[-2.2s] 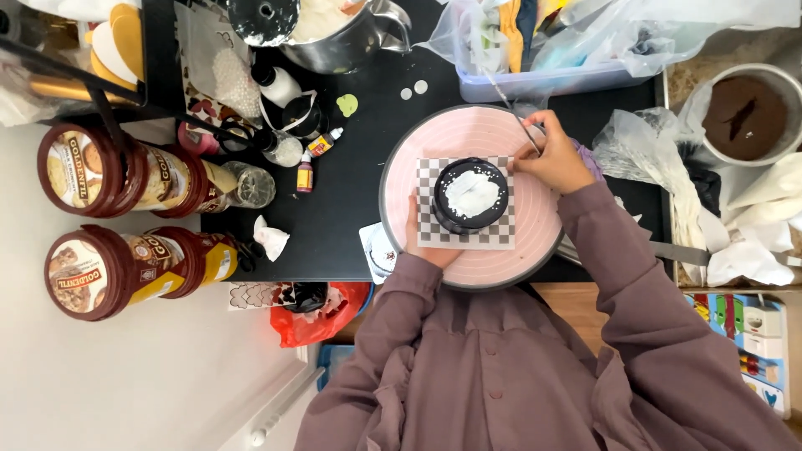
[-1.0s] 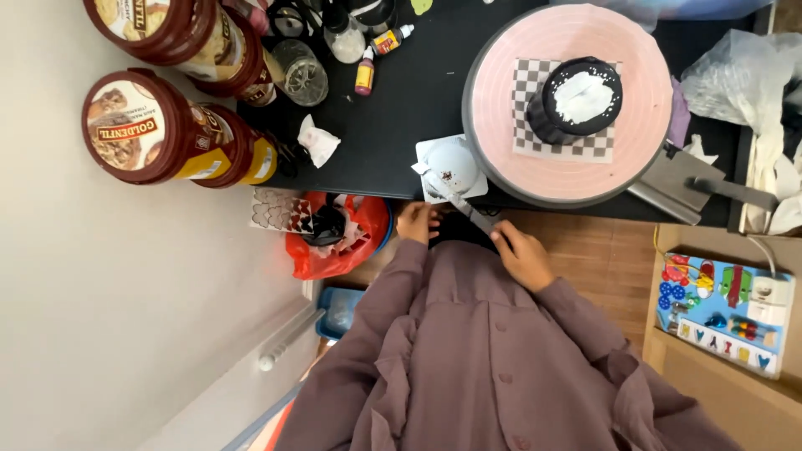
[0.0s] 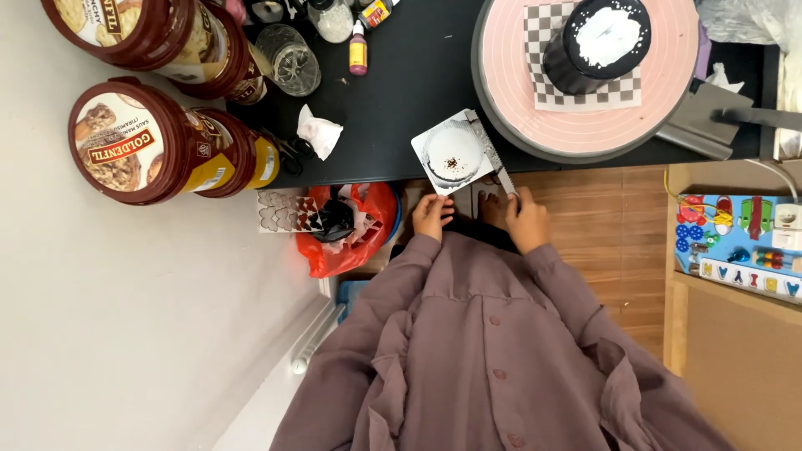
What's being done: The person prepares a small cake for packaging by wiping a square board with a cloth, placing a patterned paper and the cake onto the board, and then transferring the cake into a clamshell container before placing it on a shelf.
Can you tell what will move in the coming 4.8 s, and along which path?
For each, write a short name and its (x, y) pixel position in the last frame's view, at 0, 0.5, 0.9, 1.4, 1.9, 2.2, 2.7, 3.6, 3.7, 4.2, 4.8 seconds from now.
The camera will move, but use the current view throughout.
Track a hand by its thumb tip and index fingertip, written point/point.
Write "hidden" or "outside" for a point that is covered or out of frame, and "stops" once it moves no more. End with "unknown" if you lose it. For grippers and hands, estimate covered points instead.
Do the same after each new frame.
serrated knife with black handle: (494, 160) (489, 159) (487, 159) (482, 161) (471, 174) (467, 177) (468, 183) (487, 199) (481, 197) (495, 182) (436, 192)
small crumpled white tissue: (318, 132) (318, 132) (318, 132) (318, 132) (318, 132) (318, 132) (318, 132) (318, 132) (318, 132) (327, 104) (424, 219)
left hand: (442, 195)/(445, 196) (438, 193)/(441, 194) (436, 193)/(439, 193) (436, 192)/(439, 192) (436, 189)/(440, 190) (436, 188)/(440, 188) (432, 185)/(437, 185) (422, 182)/(421, 181) (392, 169)/(393, 167) (323, 116)/(330, 107) (428, 228)/(407, 192)
right hand: (511, 194)/(515, 194) (507, 192)/(512, 191) (507, 193)/(514, 189) (505, 196)/(512, 191) (495, 204)/(501, 197) (495, 207)/(500, 199) (497, 210)/(502, 202) (517, 231)/(520, 223) (516, 234)/(519, 227) (524, 246)/(521, 213) (473, 262)/(464, 225)

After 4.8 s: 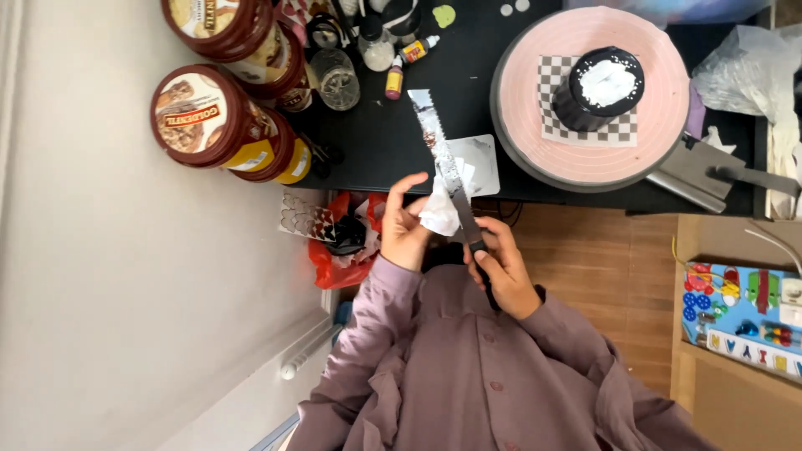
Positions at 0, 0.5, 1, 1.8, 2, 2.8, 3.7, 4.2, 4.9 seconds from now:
serrated knife with black handle: (455, 188) (451, 177) (433, 179) (434, 229) (428, 233) (442, 216) (481, 207) (482, 204) (445, 204)
small crumpled white tissue: (441, 208) (468, 212) (455, 206) (379, 165) (350, 155) (358, 205) (339, 218) (358, 214) (454, 253)
left hand: (443, 219)/(431, 182) (465, 224)/(433, 186) (457, 211)/(402, 186) (392, 175)/(332, 162) (362, 164)/(300, 158) (369, 222)/(349, 192) (358, 232)/(342, 205) (369, 230)/(357, 199) (443, 251)/(431, 230)
right hand: (478, 256)/(475, 222) (482, 262)/(482, 225) (490, 275)/(485, 236) (486, 296)/(477, 257) (489, 302)/(477, 264) (511, 278)/(512, 242) (533, 265)/(553, 248) (532, 266)/(509, 253) (508, 267)/(490, 253)

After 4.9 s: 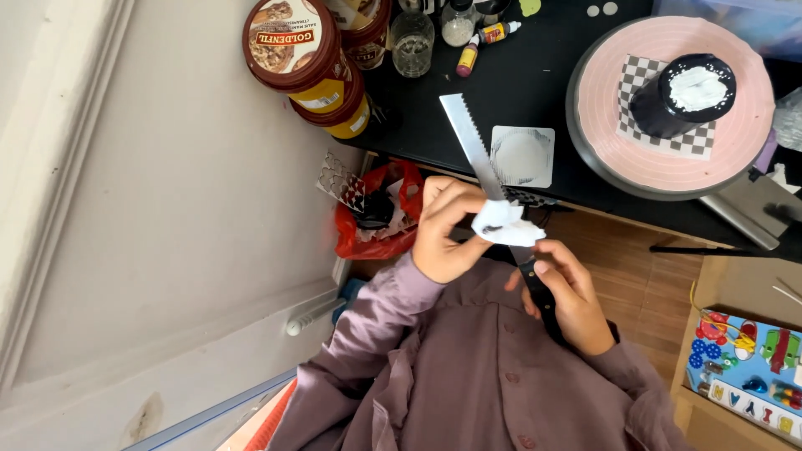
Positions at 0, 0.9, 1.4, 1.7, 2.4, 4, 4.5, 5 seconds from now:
serrated knife with black handle: (494, 190) (509, 229) (512, 225) (526, 235) (539, 101) hidden hidden hidden
white square cake board: (523, 157) (523, 157) (523, 157) (523, 157) (520, 147) hidden hidden outside
small crumpled white tissue: (506, 225) (327, 135) (361, 219) hidden hidden hidden hidden hidden
left hand: (491, 226)/(488, 201) (341, 139)/(321, 124) (366, 222)/(353, 213) (390, 217)/(377, 207) (457, 202)/(458, 205) (789, 233)/(790, 235) outside outside
right hand: (542, 262)/(525, 247) (546, 276)/(531, 259) (549, 269)/(538, 252) (559, 280)/(551, 269) (543, 196)/(557, 191) unknown

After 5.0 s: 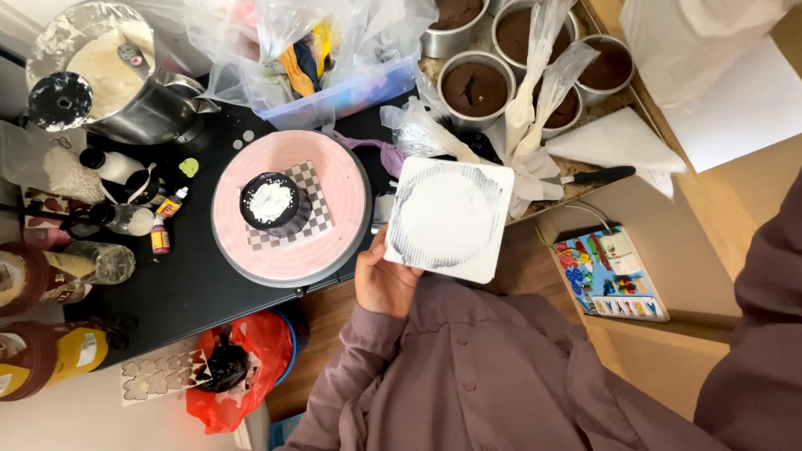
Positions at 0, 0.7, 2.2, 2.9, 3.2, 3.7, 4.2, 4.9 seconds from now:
white square cake board: (449, 219) (416, 227) (300, 318) (283, 284) (277, 272) (273, 269) (279, 285) (270, 273)
large white paper towel: hidden (453, 190) (389, 246) (338, 261) (352, 292) (416, 301) (394, 209) (329, 312)
left hand: (379, 246)/(401, 220) (397, 245)/(407, 220) (369, 260)/(382, 203) (351, 298)/(305, 249) (313, 236)/(355, 190) (289, 232)/(330, 181) (290, 247)/(350, 179) (285, 241)/(331, 186)

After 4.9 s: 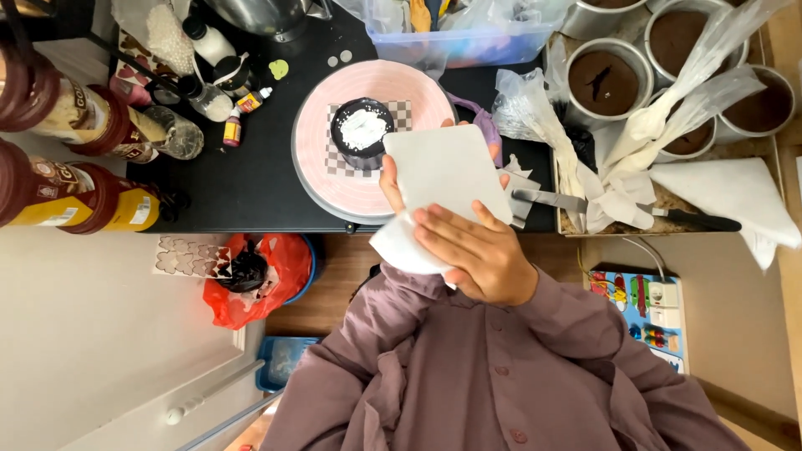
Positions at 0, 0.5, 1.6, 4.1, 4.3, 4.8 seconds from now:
white square cake board: (446, 178) (462, 231) (500, 251) hidden hidden hidden
large white paper towel: (407, 244) (493, 157) (585, 227) (411, 300) (412, 302) (433, 294)
left hand: (381, 156)/(448, 119) (439, 236)/(488, 186) (476, 241)/(534, 207) (151, 117)/(123, 65) (303, 220)/(302, 194) (392, 307)/(382, 297)
right hand: (449, 275)/(421, 223) (522, 203)/(516, 133) (630, 182)/(589, 199) (393, 260)/(405, 258) (390, 279)/(408, 273) (415, 281)/(408, 282)

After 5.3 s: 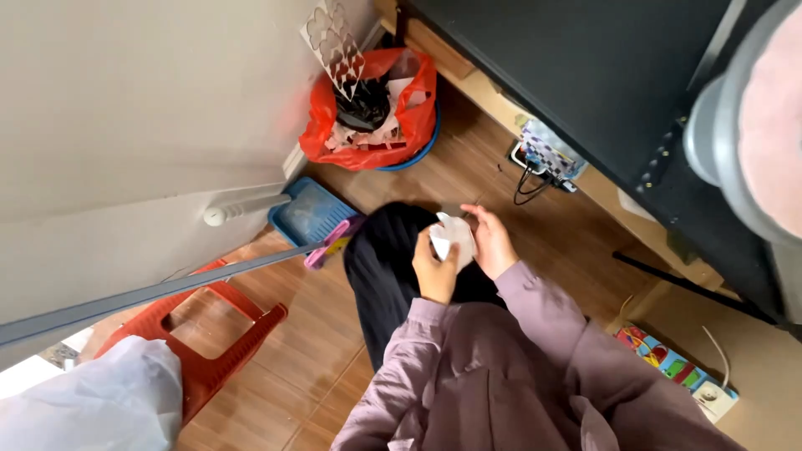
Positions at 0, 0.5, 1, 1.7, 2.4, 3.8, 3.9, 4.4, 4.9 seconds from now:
large white paper towel: (452, 239) (479, 209) hidden hidden hidden hidden hidden hidden hidden
beige clamshell container: hidden hidden (532, 108) (539, 82) (530, 77) (469, 282) (444, 227) (467, 286) (504, 347)
left hand: (457, 244)/(440, 225) (459, 229)/(443, 207) (464, 287)/(467, 285) (471, 273)/(478, 272) (470, 269)/(476, 268) (422, 298)/(433, 281) (402, 269)/(419, 243) (455, 413)/(448, 380) outside
right hand: (480, 210)/(459, 210) (501, 213)/(505, 209) (584, 168)/(586, 163) (528, 102)/(531, 103) (559, 65)/(563, 63) (579, 273)/(596, 239) (730, 363)/(778, 344) (487, 379)/(499, 374) (465, 444)/(478, 433)

